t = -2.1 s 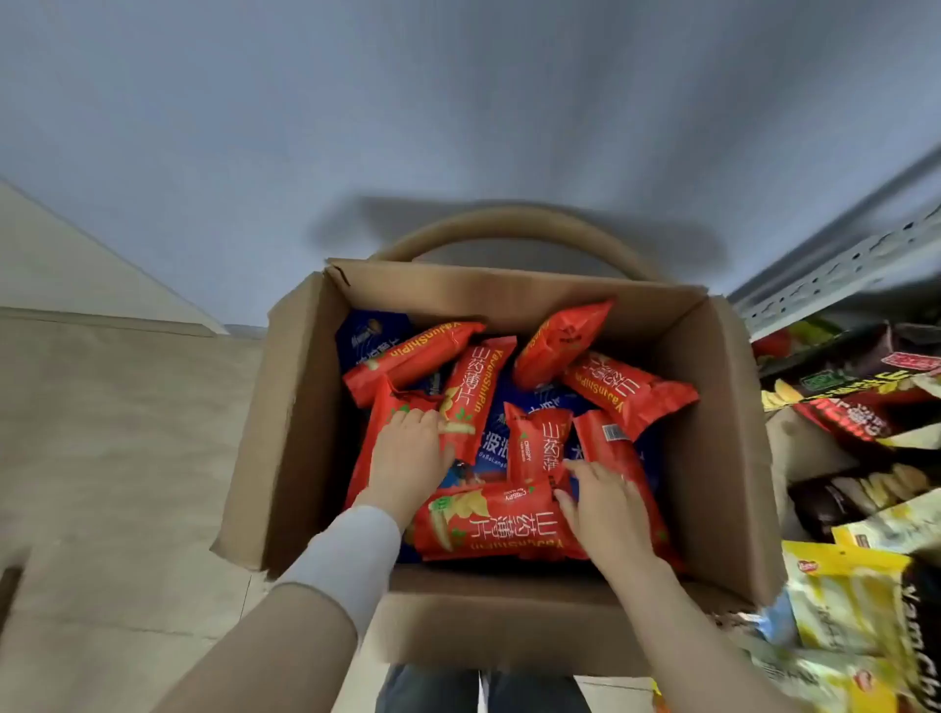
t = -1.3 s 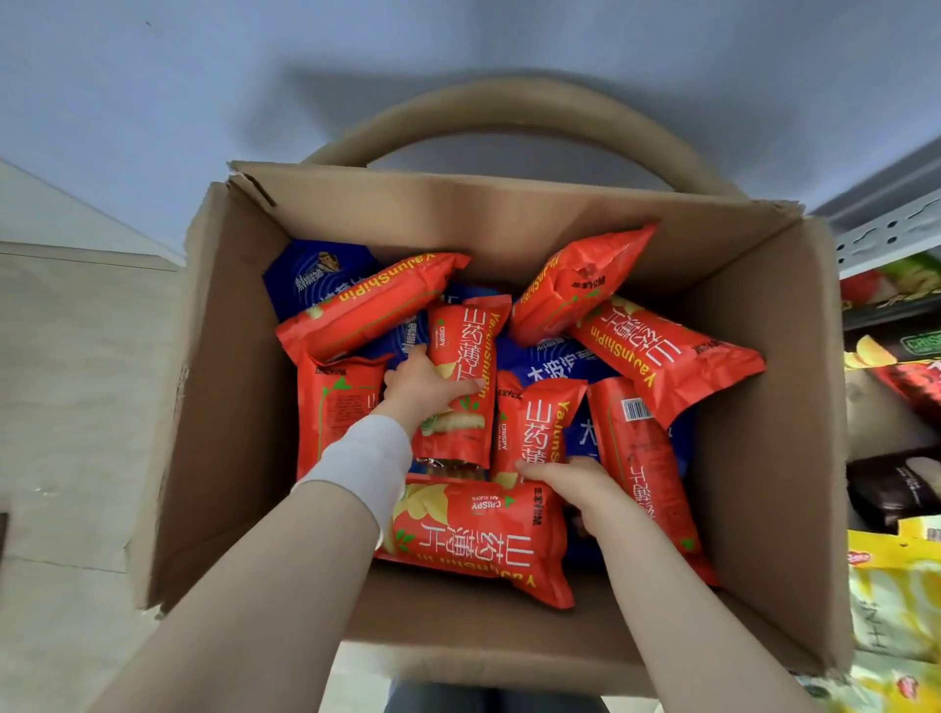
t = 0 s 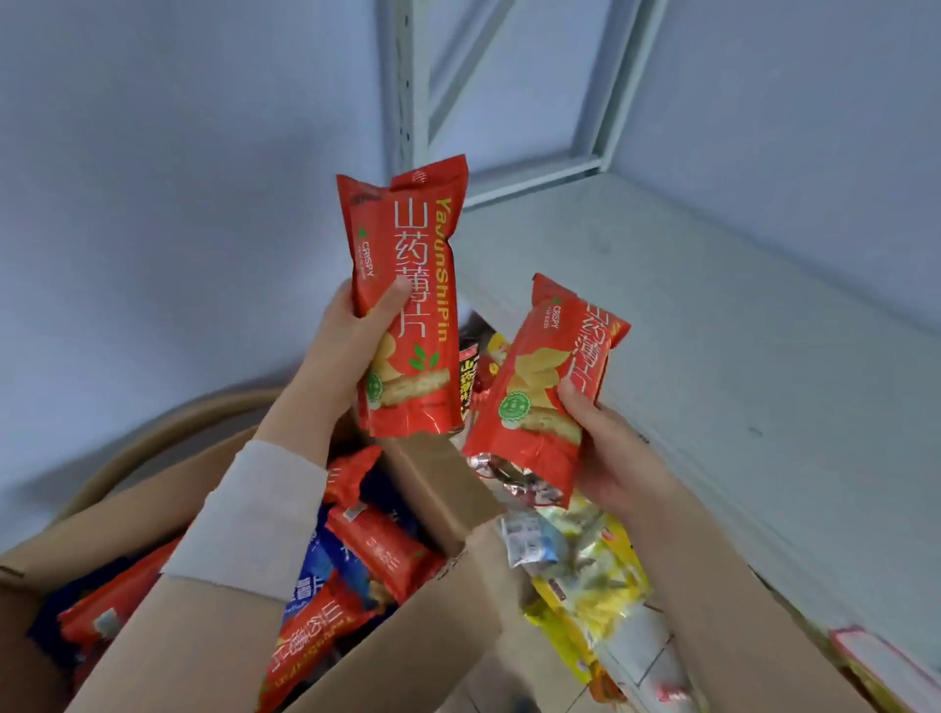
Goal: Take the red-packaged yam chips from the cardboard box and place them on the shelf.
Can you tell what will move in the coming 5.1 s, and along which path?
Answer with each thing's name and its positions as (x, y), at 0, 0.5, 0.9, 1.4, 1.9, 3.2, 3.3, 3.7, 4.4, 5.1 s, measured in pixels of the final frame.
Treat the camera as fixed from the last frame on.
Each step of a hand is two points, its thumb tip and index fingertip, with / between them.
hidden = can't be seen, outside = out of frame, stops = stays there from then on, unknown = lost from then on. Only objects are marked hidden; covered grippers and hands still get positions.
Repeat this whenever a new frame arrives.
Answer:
red yam chips bag: (407, 301) (638, 182) (664, 129) (651, 135) stops
red yam chips bag: (544, 390) (803, 225) (765, 148) (726, 141) (720, 146) hidden hidden hidden hidden hidden
red yam chips bag: outside outside outside outside outside outside outside outside (168, 684) (130, 575)
red yam chips bag: (312, 635) (312, 635) (312, 635) (312, 635) (312, 635) (312, 635) (312, 635) (312, 635) (312, 649) (341, 537)
left hand: (411, 277)/(397, 274) (660, 169)/(635, 158) (673, 127)/(660, 110) (650, 135)/(647, 115) (653, 132)/(644, 110) (194, 471)/(174, 433) (136, 555)/(110, 515) (145, 674)/(111, 661) (184, 671)/(124, 677) (78, 544)/(134, 551)
right hand: (551, 375)/(523, 378) (741, 271)/(770, 254) (713, 193)/(753, 180) (679, 181)/(719, 168) (676, 182)/(718, 170) (346, 464)/(348, 416) (306, 525)/(308, 476) (280, 638)/(307, 605) (264, 648)/(313, 661) (254, 571)/(320, 548)

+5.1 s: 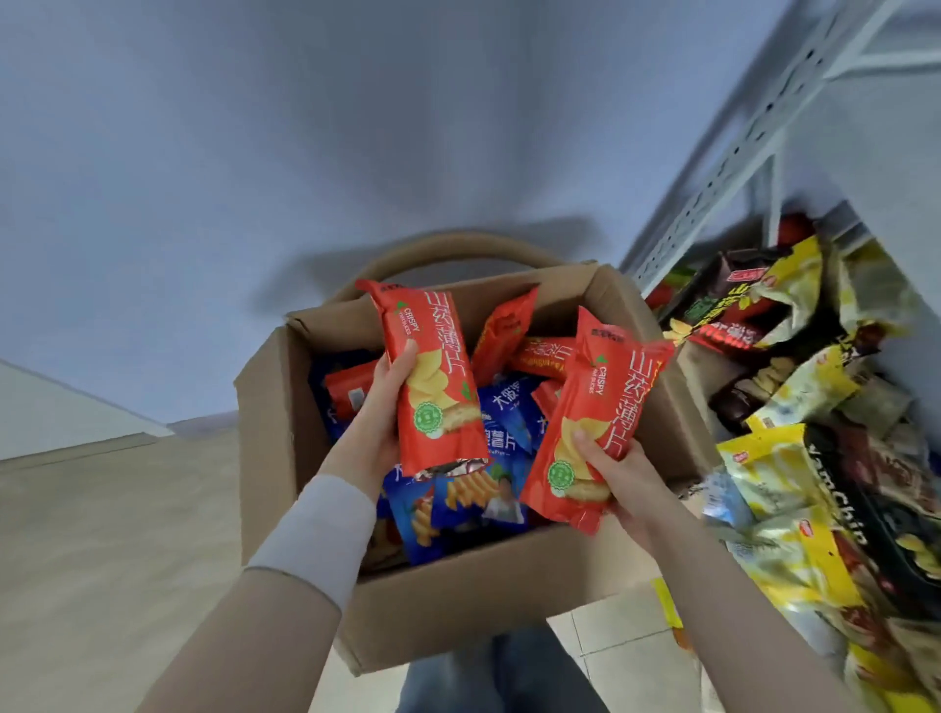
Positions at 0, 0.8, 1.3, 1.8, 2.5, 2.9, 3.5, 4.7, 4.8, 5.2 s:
red yam chips bag: (429, 378) outside outside outside outside outside stops
red yam chips bag: (595, 422) outside outside outside outside outside stops
red yam chips bag: (353, 388) hidden hidden hidden hidden hidden hidden (388, 378) (386, 383) (387, 387)
red yam chips bag: (548, 398) (548, 398) (548, 398) (548, 398) (548, 398) (548, 398) (548, 398) (576, 437) (578, 442) (553, 451)
left hand: (426, 336)/(425, 356) outside outside outside outside outside (676, 266)/(657, 234) (444, 372)/(412, 362) (416, 369)/(369, 384) (397, 398)/(384, 354)
right hand: (569, 429)/(582, 425) outside outside outside outside outside (807, 312)/(812, 263) (558, 448)/(594, 409) (559, 452)/(596, 406) (538, 440)/(566, 414)

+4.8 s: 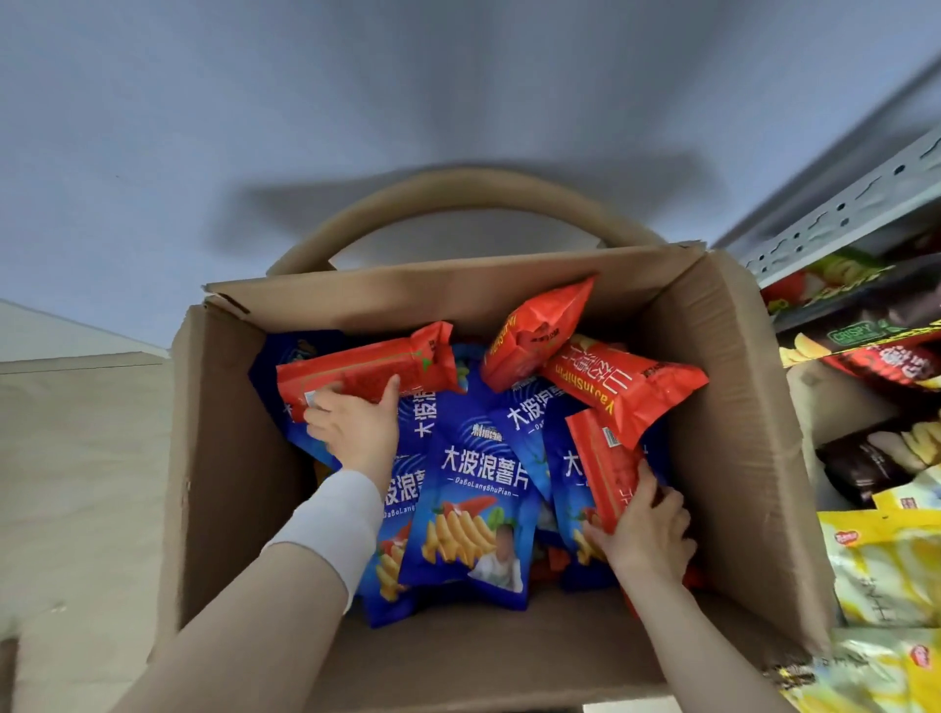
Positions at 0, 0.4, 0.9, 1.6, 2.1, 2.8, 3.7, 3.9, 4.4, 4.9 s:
red yam chips bag: (368, 373) (372, 372) (380, 433) (390, 423) (394, 450) hidden hidden hidden outside outside
red yam chips bag: (613, 482) (571, 492) (547, 511) (484, 383) (579, 468) hidden hidden outside outside outside
left hand: (394, 379)/(330, 390) (373, 403)/(361, 341) (374, 441)/(348, 421) (371, 425)/(371, 434) (346, 452)/(393, 448) unknown
right hand: (581, 519)/(649, 461) (553, 507)/(601, 470) (550, 464)/(526, 496) (474, 453)/(524, 400) (555, 539)/(584, 497) unknown

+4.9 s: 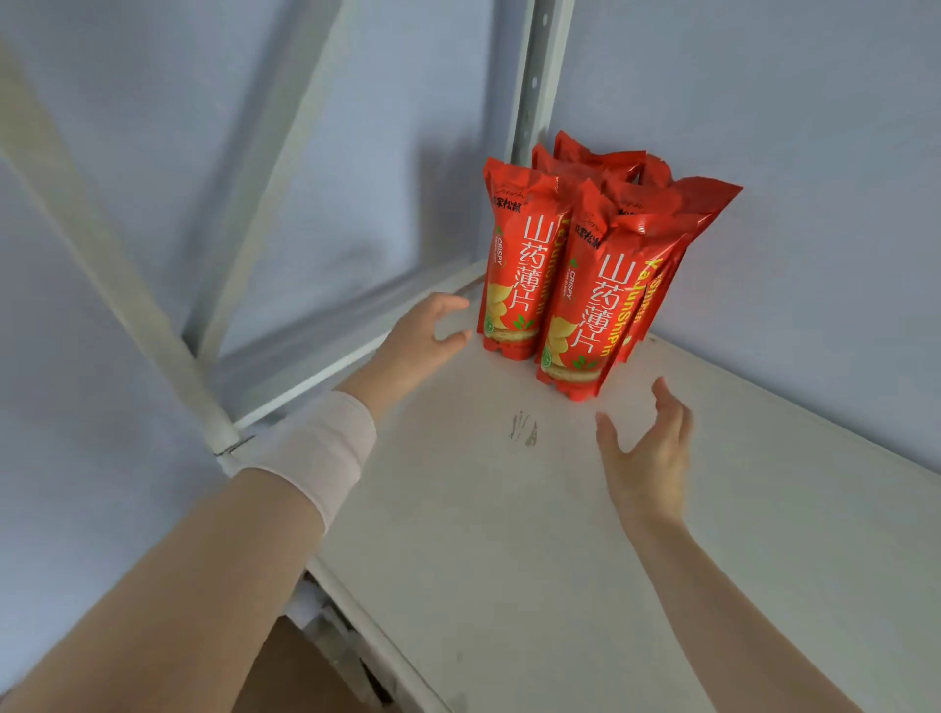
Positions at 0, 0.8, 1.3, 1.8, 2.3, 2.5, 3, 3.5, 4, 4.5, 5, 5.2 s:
red yam chips bag: outside outside outside outside outside outside outside outside outside (760, 590) (601, 349) (598, 340)
red yam chips bag: outside outside outside outside outside outside outside outside hidden (464, 505) (477, 303) (489, 291)
left hand: (467, 333)/(465, 303) outside outside outside outside outside outside outside outside (465, 532)/(422, 410) (485, 342)/(462, 292) (494, 333)/(479, 288)
right hand: (602, 415)/(658, 378) outside outside outside outside outside outside outside outside (650, 617)/(704, 534) (544, 378)/(606, 354) (544, 377)/(604, 351)

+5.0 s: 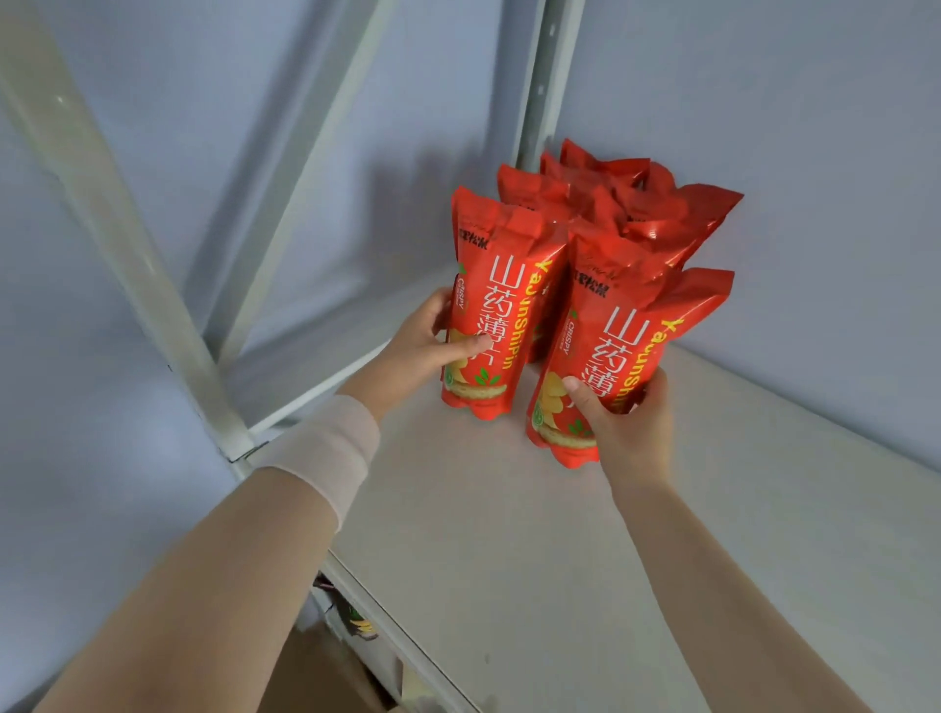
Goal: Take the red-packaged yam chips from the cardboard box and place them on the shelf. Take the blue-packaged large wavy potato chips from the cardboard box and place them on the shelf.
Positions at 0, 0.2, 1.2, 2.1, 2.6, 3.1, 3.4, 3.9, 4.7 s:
red yam chips bag: (617, 350) (613, 341) (600, 339) stops
left hand: (501, 344)/(475, 295) (510, 335)/(491, 290) (445, 420)/(424, 355) outside outside outside outside outside outside
right hand: (560, 378)/(619, 355) (558, 378)/(616, 352) (559, 485)/(616, 434) outside outside outside outside outside outside

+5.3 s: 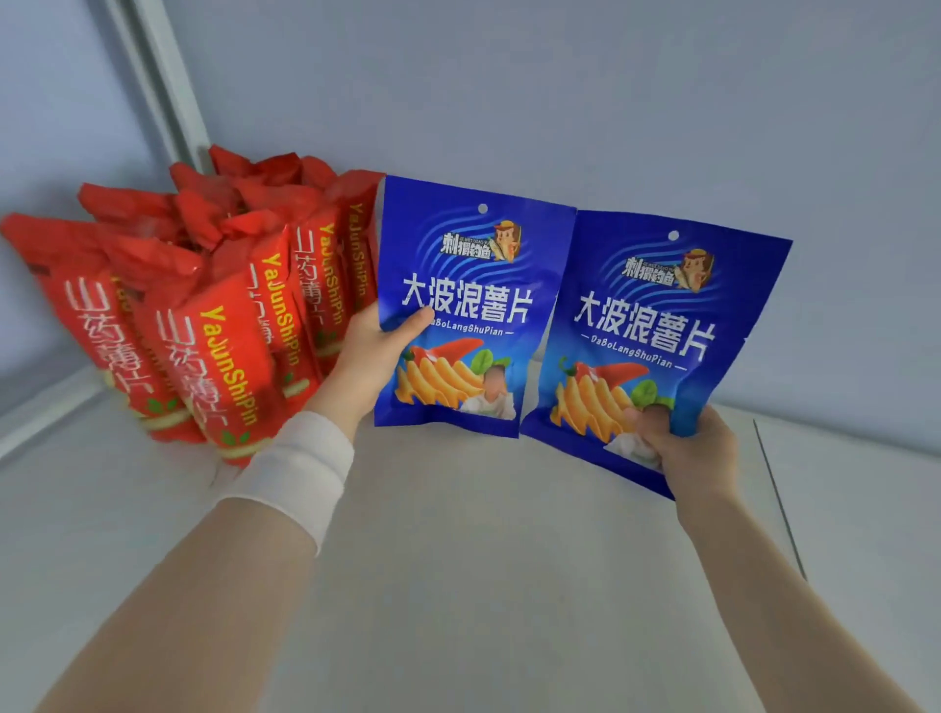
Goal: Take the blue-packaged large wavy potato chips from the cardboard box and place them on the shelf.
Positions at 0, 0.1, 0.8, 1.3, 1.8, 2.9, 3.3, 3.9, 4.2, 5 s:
blue wavy potato chips bag: (465, 309) (462, 288) (460, 261) (467, 258) (474, 302) hidden hidden hidden hidden hidden
blue wavy potato chips bag: (647, 345) (627, 323) (596, 289) (596, 287) (628, 328) hidden hidden hidden hidden hidden
left hand: (429, 310)/(426, 294) (428, 291)/(424, 278) (435, 263)/(412, 246) (450, 289)/(432, 247) (309, 536)/(313, 488) unknown
right hand: (640, 407)/(648, 407) (620, 381)/(628, 378) (580, 341)/(611, 332) (585, 358)/(654, 336) (477, 557)/(479, 489) outside outside outside outside outside

